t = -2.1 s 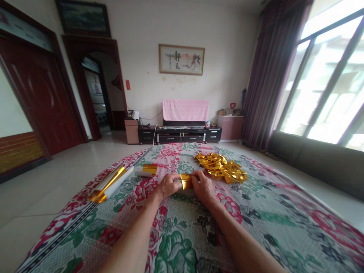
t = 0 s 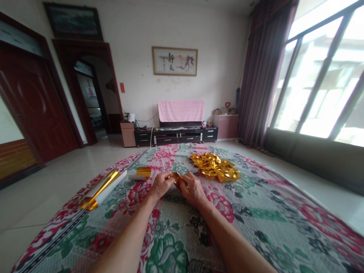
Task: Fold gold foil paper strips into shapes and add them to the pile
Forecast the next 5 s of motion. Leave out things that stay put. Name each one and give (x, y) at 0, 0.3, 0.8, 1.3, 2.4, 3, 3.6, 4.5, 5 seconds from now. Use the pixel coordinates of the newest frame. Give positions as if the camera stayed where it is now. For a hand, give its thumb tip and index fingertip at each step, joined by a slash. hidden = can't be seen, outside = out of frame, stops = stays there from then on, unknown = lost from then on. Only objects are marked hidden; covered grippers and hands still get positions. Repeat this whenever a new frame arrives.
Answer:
gold foil paper sheet with white backing: (176, 179) (182, 174) (179, 183) stops
left hand: (175, 177)/(174, 183) (178, 178)/(176, 171) (174, 180)/(177, 179) (169, 176)/(171, 174) (176, 187)/(179, 190) (177, 185)/(180, 188) (175, 183)/(174, 186) (173, 182)/(171, 185) (174, 182)/(173, 180)
right hand: (182, 180)/(179, 186) (183, 178)/(184, 182) (184, 176)/(184, 172) (188, 179)/(187, 173) (188, 186)/(185, 184) (186, 185)/(185, 190) (186, 183)/(188, 188) (187, 183)/(189, 188) (186, 183)/(186, 183)

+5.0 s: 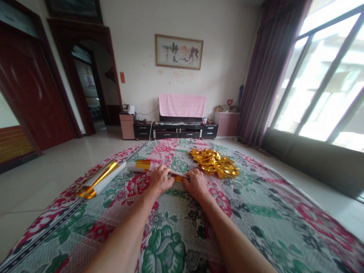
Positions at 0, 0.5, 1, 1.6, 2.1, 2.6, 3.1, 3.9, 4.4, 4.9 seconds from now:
gold foil paper sheet with white backing: (179, 177) (178, 177) (178, 168) stops
left hand: (173, 176)/(172, 173) (174, 176)/(174, 176) (175, 166)/(174, 162) (176, 166)/(177, 165) (175, 166)/(176, 166) stops
right hand: (185, 178)/(185, 178) (185, 178)/(184, 178) (182, 171)/(181, 172) (178, 173)/(178, 175) (178, 174)/(179, 176) (179, 174)/(176, 175) (177, 177)/(177, 177) stops

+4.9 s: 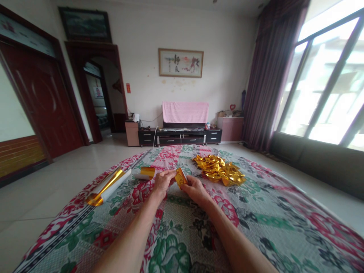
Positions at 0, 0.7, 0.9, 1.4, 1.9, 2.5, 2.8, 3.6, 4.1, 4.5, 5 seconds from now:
gold foil paper sheet with white backing: (181, 177) (182, 176) (182, 176) (186, 187) (188, 187) (188, 186) (189, 185) (190, 189) (187, 184) stops
left hand: (177, 172)/(178, 172) (181, 176)/(180, 179) (181, 176)/(180, 179) (186, 183)/(187, 185) (188, 184)/(187, 186) (185, 190)/(188, 187) (184, 192)/(188, 186) (186, 191)/(188, 191) (187, 181)/(185, 186) (187, 180)/(185, 185) (187, 182)/(188, 188)
right hand: (182, 186)/(183, 186) (182, 184)/(183, 184) (182, 183)/(182, 183) (186, 176)/(185, 180) (188, 175)/(187, 177) (190, 174)/(189, 177) (190, 174)/(189, 176) (190, 176)/(190, 177) (190, 175)/(187, 178) unknown

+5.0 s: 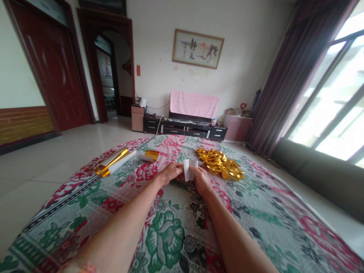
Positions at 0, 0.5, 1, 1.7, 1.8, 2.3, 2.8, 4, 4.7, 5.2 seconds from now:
gold foil paper sheet with white backing: (189, 170) (188, 170) (187, 171) (184, 179) (184, 179) (187, 179) (188, 178) (186, 178) stops
left hand: (189, 169)/(189, 174) (185, 164)/(188, 166) (187, 162)/(186, 164) (183, 169)/(182, 172) (183, 171)/(181, 173) (185, 173)/(184, 171) (182, 175)/(184, 176) (185, 178)/(184, 177) (178, 176)/(182, 175) (179, 175)/(183, 174)
right hand: (191, 166)/(188, 170) (190, 166)/(189, 167) (191, 166)/(188, 166) (188, 171)/(187, 165) (188, 171)/(186, 166) (192, 173)/(190, 167) (193, 174)/(192, 168) (189, 174)/(188, 166) (186, 177)/(184, 174) (186, 178)/(183, 179)

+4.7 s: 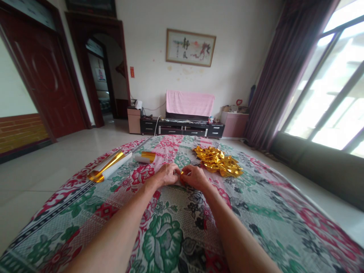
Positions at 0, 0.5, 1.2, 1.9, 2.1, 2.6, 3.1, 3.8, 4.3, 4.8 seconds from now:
left hand: (175, 176)/(180, 175) (176, 175)/(181, 174) (179, 177)/(182, 178) (180, 177)/(183, 176) (180, 177)/(183, 177) (179, 178)/(183, 176) (179, 178)/(183, 176) (180, 178)/(183, 177) (179, 178)/(182, 173) (174, 173)/(172, 171)
right hand: (183, 177)/(182, 174) (184, 178)/(181, 179) (181, 182)/(180, 181) (180, 184)/(181, 174) (180, 184)/(181, 174) (182, 182)/(183, 174) (184, 181)/(183, 175) (187, 173)/(186, 175) (184, 177)/(181, 177) (183, 178)/(180, 179)

